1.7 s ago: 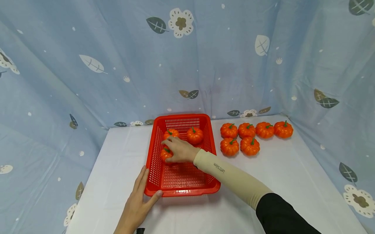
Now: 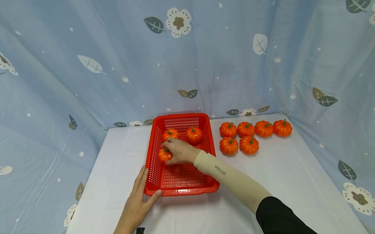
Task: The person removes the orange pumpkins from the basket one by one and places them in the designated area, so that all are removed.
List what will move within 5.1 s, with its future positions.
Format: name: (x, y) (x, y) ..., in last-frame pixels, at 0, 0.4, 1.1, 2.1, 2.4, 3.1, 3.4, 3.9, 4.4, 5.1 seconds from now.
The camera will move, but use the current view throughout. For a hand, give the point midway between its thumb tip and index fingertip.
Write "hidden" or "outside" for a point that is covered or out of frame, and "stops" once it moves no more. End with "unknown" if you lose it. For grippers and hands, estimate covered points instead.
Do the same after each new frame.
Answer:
small orange pumpkin: (166, 155) (163, 156) (173, 147) (221, 136) (240, 132) (268, 135) (271, 138) (271, 142) stops
right hand: (161, 157) (158, 158) (168, 149) (219, 137) (240, 133) (268, 134) (272, 137) (271, 141) stops

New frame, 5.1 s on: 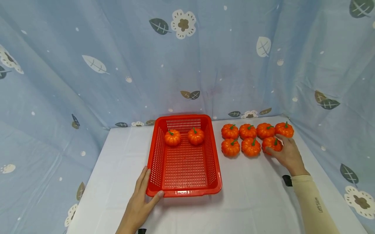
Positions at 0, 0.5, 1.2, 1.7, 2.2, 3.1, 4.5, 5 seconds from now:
right hand: (272, 142) (266, 134) (219, 141) (202, 139) (194, 135) (188, 135) (185, 137) (184, 137)

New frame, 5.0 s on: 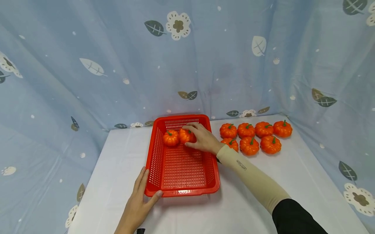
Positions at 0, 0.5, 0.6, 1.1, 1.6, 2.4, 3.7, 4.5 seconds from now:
small orange pumpkin: (187, 136) (188, 138) (189, 139) (196, 136) (210, 135) (262, 127) (292, 141) (290, 144)
right hand: (182, 137) (183, 139) (184, 139) (193, 136) (207, 135) (260, 126) (294, 138) (293, 142)

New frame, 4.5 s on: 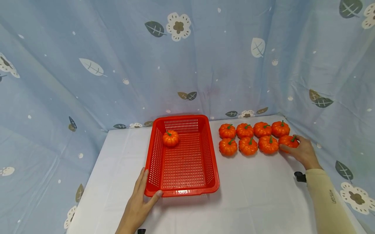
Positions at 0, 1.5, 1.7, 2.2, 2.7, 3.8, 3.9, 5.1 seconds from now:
right hand: (291, 142) (246, 128) (232, 131) (205, 134) (185, 130) (166, 121) (166, 121) (167, 133)

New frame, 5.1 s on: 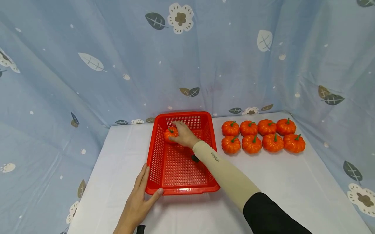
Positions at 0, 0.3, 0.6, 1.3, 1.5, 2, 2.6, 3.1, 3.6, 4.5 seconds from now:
small orange pumpkin: (172, 135) (171, 135) (171, 137) (170, 139) (170, 138) (165, 135) (183, 134) (231, 133) (275, 140) (301, 155)
right hand: (168, 131) (168, 134) (168, 136) (167, 138) (167, 137) (161, 135) (180, 134) (230, 134) (277, 139) (304, 154)

